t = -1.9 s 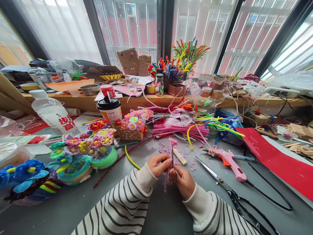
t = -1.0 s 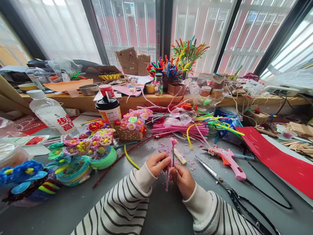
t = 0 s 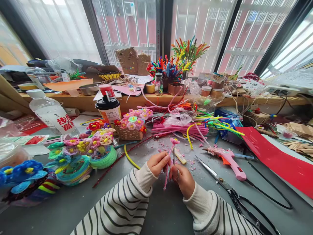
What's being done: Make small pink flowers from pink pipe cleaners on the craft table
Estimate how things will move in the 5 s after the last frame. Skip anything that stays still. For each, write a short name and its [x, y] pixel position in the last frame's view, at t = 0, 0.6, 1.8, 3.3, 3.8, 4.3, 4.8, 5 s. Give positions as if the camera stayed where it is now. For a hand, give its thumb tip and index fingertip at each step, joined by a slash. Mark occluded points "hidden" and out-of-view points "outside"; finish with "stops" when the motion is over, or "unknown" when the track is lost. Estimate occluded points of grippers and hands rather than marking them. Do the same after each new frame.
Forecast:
pink pipe cleaner flower with stem: [171, 155] [165, 149] [157, 143] [152, 143] [152, 144] [153, 144] [152, 143] [151, 143]
small metal scissors: [174, 164] [174, 164] [170, 169] [163, 181] [163, 180] [164, 177] stops
left hand: [170, 157]/[168, 166] [166, 151]/[166, 160] [158, 146]/[157, 144] [154, 143]/[152, 141] [153, 142]/[151, 141] [154, 143]/[153, 141] [153, 143]/[152, 141] [152, 142]/[151, 140]
right hand: [172, 167]/[170, 179] [169, 167]/[173, 178] [173, 174]/[163, 187] [158, 192]/[167, 198] [164, 189]/[163, 204] [164, 185]/[162, 202] [164, 184]/[164, 201] [164, 181]/[167, 197]

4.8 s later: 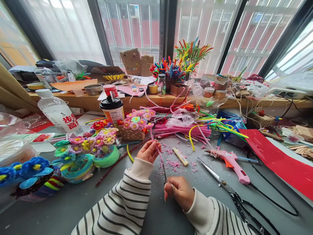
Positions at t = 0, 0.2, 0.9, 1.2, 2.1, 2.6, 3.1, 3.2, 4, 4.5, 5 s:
pink pipe cleaner flower with stem: [155, 144] [153, 143] [157, 143] [155, 143] [159, 144] [155, 142] [157, 143] [156, 143] [158, 143] [163, 146] [158, 143]
small metal scissors: [166, 178] [166, 177] [166, 178] [167, 177] [167, 177] [170, 173] [169, 175] [169, 175] [171, 172] [168, 177] [170, 172]
left hand: [156, 143]/[154, 141] [154, 143]/[153, 141] [158, 145]/[157, 143] [157, 144]/[155, 142] [162, 146]/[159, 145] [158, 144]/[156, 143] [160, 147]/[159, 144] [160, 147]/[158, 144] [161, 148]/[160, 145] [165, 151]/[166, 151] [161, 147]/[161, 147]
right hand: [166, 184]/[166, 202] [166, 182]/[169, 199] [167, 188]/[165, 202] [164, 185]/[171, 196] [168, 185]/[169, 200] [169, 181]/[169, 195] [165, 181]/[173, 192] [167, 181]/[172, 192] [170, 179]/[171, 193] [170, 187]/[167, 200] [167, 179]/[174, 189]

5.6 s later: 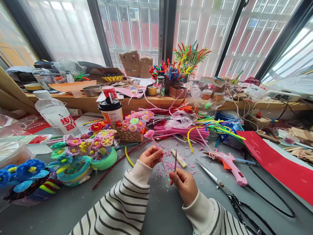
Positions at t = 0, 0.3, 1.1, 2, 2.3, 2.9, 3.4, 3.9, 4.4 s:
small metal scissors: [175, 168] [173, 170] [173, 170] [165, 179] [167, 177] [166, 179] [166, 177] [174, 171] [166, 179]
left hand: [162, 152]/[159, 152] [163, 153]/[159, 155] [163, 152]/[160, 153] [158, 148]/[156, 150] [159, 149]/[156, 151] [161, 150]/[158, 153] [162, 149]/[161, 151] [157, 148]/[155, 150] [164, 154]/[161, 157]
right hand: [169, 173]/[171, 186] [165, 176]/[169, 186] [167, 177]/[163, 188] [161, 185]/[172, 199] [163, 187]/[166, 199] [159, 185]/[172, 197] [162, 182]/[173, 194] [175, 183]/[167, 193] [165, 188]/[164, 203]

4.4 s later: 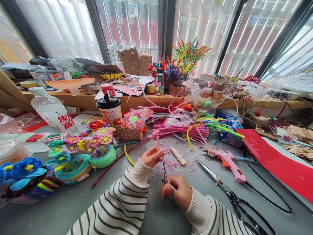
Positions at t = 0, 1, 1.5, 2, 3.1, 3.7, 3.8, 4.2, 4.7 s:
pink pipe cleaner flower with stem: [160, 148] [172, 147] [175, 148] [172, 145] [172, 146] [172, 149] stops
small metal scissors: [165, 176] [172, 168] [172, 168] [172, 164] [173, 164] [172, 167] stops
left hand: [163, 152]/[160, 155] [173, 161]/[168, 167] [174, 164]/[169, 169] [175, 165]/[167, 169] [175, 167]/[167, 170] [173, 163]/[168, 169] [173, 164]/[169, 169] [174, 167]/[170, 174] [173, 163]/[169, 170]
right hand: [164, 186]/[163, 200] [166, 173]/[172, 186] [174, 174]/[163, 185] [170, 173]/[171, 186] [172, 170]/[172, 185] [171, 173]/[168, 188] [173, 173]/[168, 188] [174, 171]/[170, 186] [172, 173]/[165, 185]

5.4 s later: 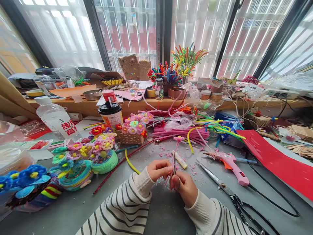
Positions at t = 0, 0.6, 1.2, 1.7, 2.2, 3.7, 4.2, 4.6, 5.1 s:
pink pipe cleaner flower with stem: [175, 155] [173, 156] [176, 162] [173, 159] [173, 158] [174, 160] [174, 160] [173, 160] [170, 157]

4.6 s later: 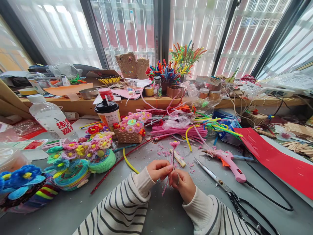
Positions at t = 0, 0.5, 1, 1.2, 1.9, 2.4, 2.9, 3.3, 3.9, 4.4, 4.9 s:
pink pipe cleaner flower with stem: [172, 159] [168, 155] [164, 151] [159, 148] [160, 150] [159, 151] [157, 151] [159, 152] [155, 152] stops
small metal scissors: [174, 167] [173, 167] [175, 169] [176, 167] [165, 179] [165, 179] [167, 174] [163, 179] [163, 179] [162, 180] [164, 177]
left hand: [174, 166]/[168, 176] [171, 162]/[169, 171] [168, 158]/[168, 163] [162, 152]/[166, 153] [161, 151]/[164, 154] [160, 151]/[163, 153] [159, 150]/[160, 157] [161, 152]/[163, 159] [157, 149]/[159, 151] [158, 150]/[160, 154] [156, 149]/[156, 152]
right hand: [173, 172]/[171, 187] [172, 170]/[171, 184] [166, 174]/[168, 179] [168, 172]/[167, 178] [163, 188]/[165, 199] [159, 185]/[173, 193] [165, 183]/[165, 196] [158, 191]/[168, 198] [156, 190]/[171, 196] [156, 193]/[168, 200] [158, 186]/[171, 195]

